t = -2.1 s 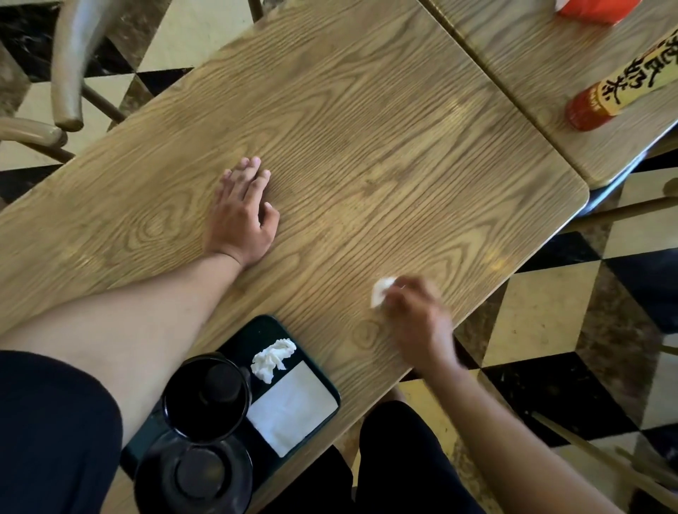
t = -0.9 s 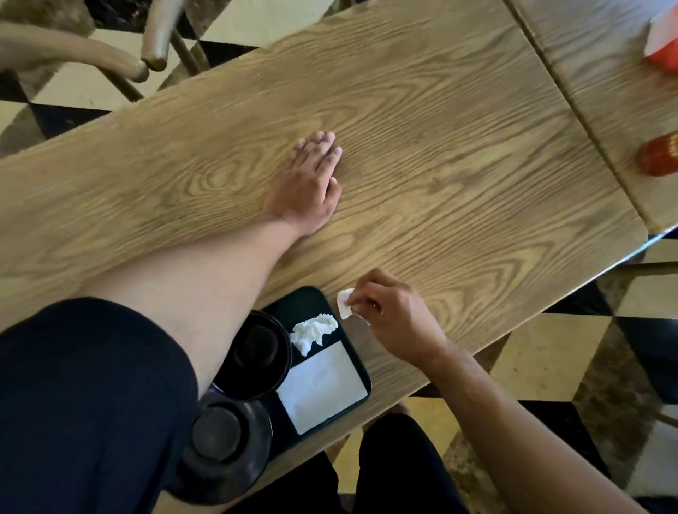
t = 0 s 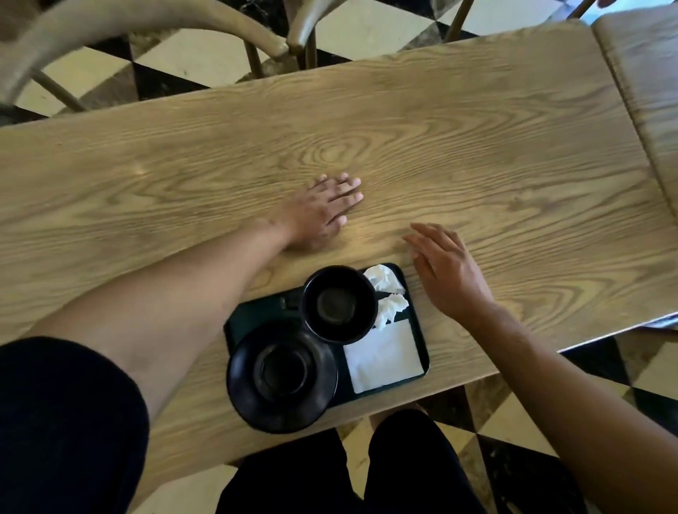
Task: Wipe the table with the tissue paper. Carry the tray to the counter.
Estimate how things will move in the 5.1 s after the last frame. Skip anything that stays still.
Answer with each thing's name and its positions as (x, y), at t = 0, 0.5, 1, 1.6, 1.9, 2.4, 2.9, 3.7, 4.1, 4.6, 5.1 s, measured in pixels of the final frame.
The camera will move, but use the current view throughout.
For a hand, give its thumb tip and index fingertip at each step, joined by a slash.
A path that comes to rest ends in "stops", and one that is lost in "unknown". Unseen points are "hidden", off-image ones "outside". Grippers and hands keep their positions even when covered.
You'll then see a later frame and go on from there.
crumpled white tissue: (383, 279) (383, 279) (383, 279) (383, 279) (383, 279) (383, 279) (383, 279) (385, 279) (379, 290) (332, 340) (232, 435)
dark green tray with dishes: (326, 344) (326, 344) (326, 344) (326, 344) (326, 344) (326, 344) (326, 344) (329, 337) (325, 354) (296, 424) outside
left hand: (342, 216)/(356, 189) (193, 319)/(193, 282) (243, 453)/(213, 415) outside (289, 498)/(287, 511) (280, 489)/outside (222, 423)/(237, 429) (229, 344)/(244, 344) (221, 366)/(238, 367) (197, 480)/(215, 475) outside
right hand: (422, 253)/(410, 237) (445, 324)/(437, 283) (445, 410)/(438, 359) (432, 481)/(426, 462) (407, 478)/(402, 456) (405, 470)/(405, 452) (436, 376)/(432, 377) (415, 308)/(400, 300) (410, 317)/(397, 308) (373, 351)/(353, 345) (281, 437)/(266, 427)

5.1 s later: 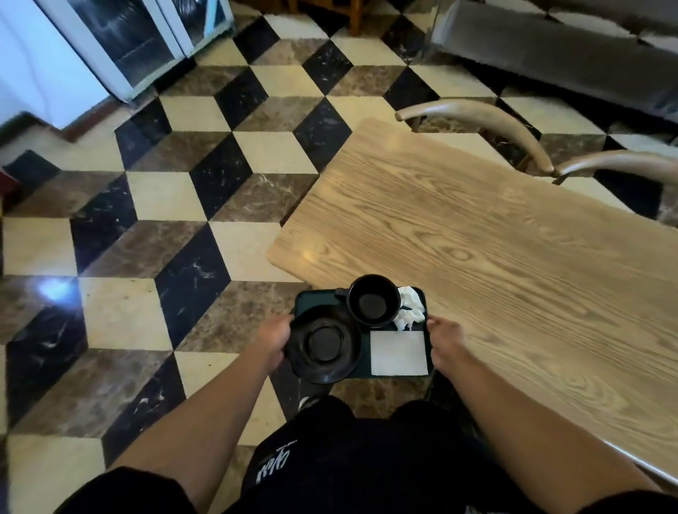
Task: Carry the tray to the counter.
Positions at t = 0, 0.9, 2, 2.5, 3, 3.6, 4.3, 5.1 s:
crumpled white tissue: (411, 299) (266, 251) (242, 151) (248, 118) (277, 90) (337, 40) (387, 4) outside
dark green tray with dishes: (361, 333) (232, 295) (209, 182) (210, 137) (240, 102) (302, 52) (353, 9) outside
left hand: (292, 319)/(298, 323) (161, 300)/(169, 302) (153, 171)/(159, 176) (167, 115)/(166, 117) (205, 76)/(207, 81) (269, 29)/(270, 33) outside outside
right hand: (424, 326)/(416, 317) (289, 271)/(284, 267) (258, 168)/(256, 166) (256, 135)/(261, 138) (280, 102)/(290, 103) (339, 53)/(339, 55) (385, 12)/(386, 15) outside

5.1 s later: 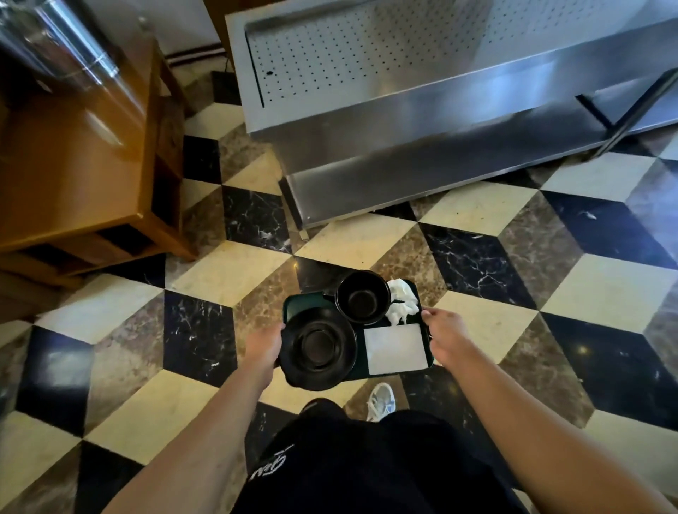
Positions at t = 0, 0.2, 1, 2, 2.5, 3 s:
crumpled white tissue: (403, 293) (407, 245) (384, 84) (367, 41) (368, 50) (368, 52)
dark green tray with dishes: (355, 331) (361, 282) (346, 119) (343, 69) (343, 76) (344, 78)
left hand: (284, 329)/(289, 334) (294, 276)/(300, 281) (291, 119)/(297, 123) (299, 69)/(301, 71) (301, 74)/(304, 77) (303, 78)/(306, 82)
right hand: (422, 314)/(415, 310) (425, 266)/(419, 263) (398, 102)/(394, 101) (384, 57)/(378, 59) (385, 66)/(380, 69) (386, 68)/(380, 71)

